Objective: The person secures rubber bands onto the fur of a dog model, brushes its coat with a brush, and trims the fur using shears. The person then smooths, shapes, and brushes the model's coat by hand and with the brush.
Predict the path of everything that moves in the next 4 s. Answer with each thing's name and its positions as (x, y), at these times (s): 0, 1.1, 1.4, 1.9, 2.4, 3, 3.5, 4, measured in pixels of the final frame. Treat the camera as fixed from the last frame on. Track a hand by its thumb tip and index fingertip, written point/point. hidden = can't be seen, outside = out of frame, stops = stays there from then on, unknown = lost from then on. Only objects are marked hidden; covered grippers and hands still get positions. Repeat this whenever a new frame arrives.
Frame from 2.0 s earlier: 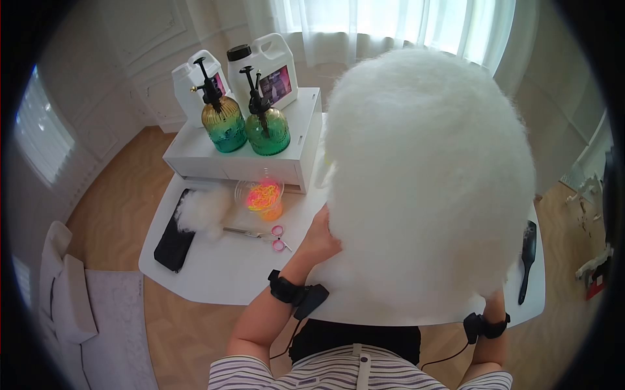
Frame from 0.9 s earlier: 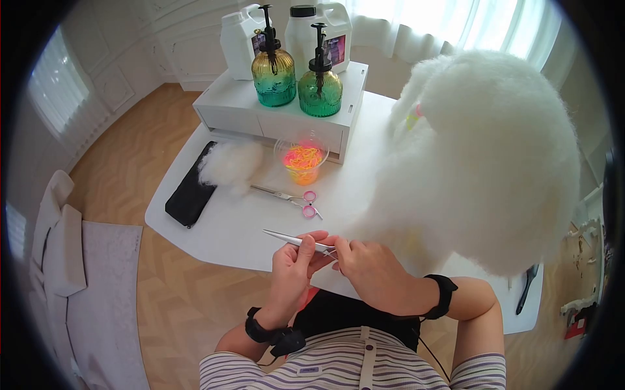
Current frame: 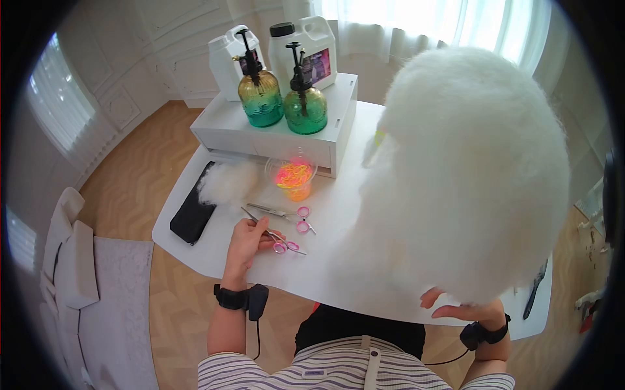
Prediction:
fluffy white dog model: (454, 190) (444, 174) (446, 174) (447, 173) (403, 152) (430, 165) (485, 156) (484, 155)
left hand: (265, 215)/(267, 227) (344, 223)/(341, 211) (362, 202)/(361, 191) (366, 182)/(366, 173) (355, 140)/(357, 132) (358, 127)/(363, 120) (381, 134)/(386, 127) (372, 155)/(370, 142)
right hand: (437, 309)/(435, 294) (442, 275)/(429, 253) (442, 277)/(430, 260) (436, 282)/(427, 260) (447, 149)/(471, 122) (479, 185)/(503, 163) (506, 210)/(531, 201) (502, 211)/(528, 208)

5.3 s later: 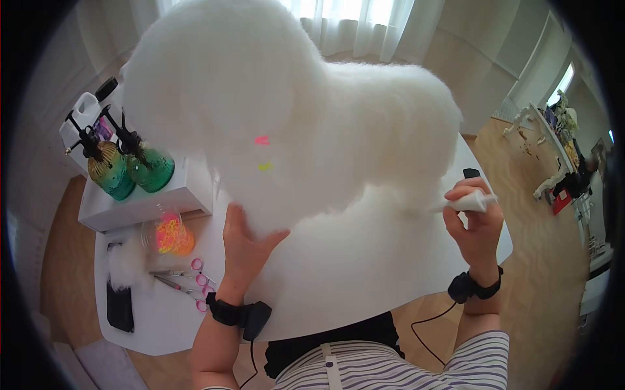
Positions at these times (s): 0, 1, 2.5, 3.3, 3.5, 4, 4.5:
slim white grooming tool: (469, 203) (340, 217) (450, 128) (486, 136) (497, 139) (479, 170) (457, 190)
right hand: (445, 212)/(451, 190) (323, 207)/(325, 192) (426, 121)/(448, 102) (472, 128)/(514, 121) (489, 133)/(522, 130) (476, 167)/(501, 169) (454, 189)/(467, 186)

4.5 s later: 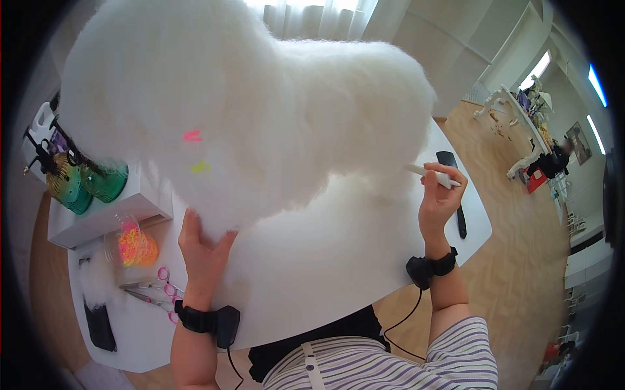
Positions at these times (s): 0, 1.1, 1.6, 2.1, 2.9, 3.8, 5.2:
fluffy white dog model: (259, 112) (260, 121) (251, 128) (247, 123) (253, 113) stops
slim white grooming tool: (434, 175) (293, 257) (256, 275) (314, 267) (383, 135) (416, 158) (410, 172)
left hand: (231, 230)/(209, 213) (234, 227)/(208, 210) (223, 224)/(198, 207) (221, 225)/(197, 209) (242, 229)/(204, 203) stops
right hand: (430, 175)/(443, 170) (282, 237)/(269, 235) (247, 254)/(233, 255) (257, 235)/(267, 225) (353, 142)/(376, 62) (387, 163)/(415, 118) (388, 182)/(396, 157)

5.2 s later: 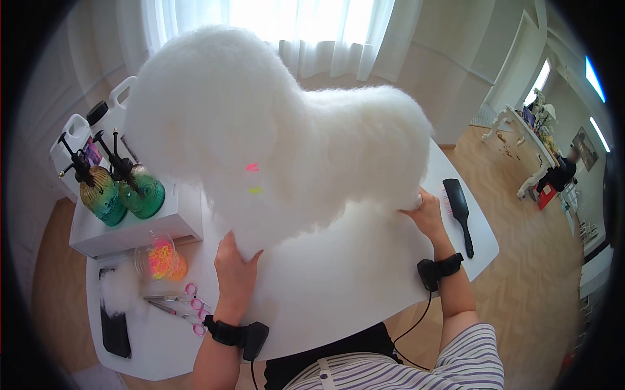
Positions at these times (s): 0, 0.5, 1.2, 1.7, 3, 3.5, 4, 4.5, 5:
slim white grooming tool: (418, 200) (417, 200) (426, 192) (429, 215) hidden hidden hidden (459, 227) (459, 227)
right hand: (399, 210)/(406, 187) (398, 213)/(403, 184) (405, 207)/(424, 172) (427, 217)/(430, 211) (392, 206)/(397, 184) (396, 208)/(398, 184) (395, 204)/(403, 174) (384, 200)/(407, 173) (351, 189)/(357, 150)

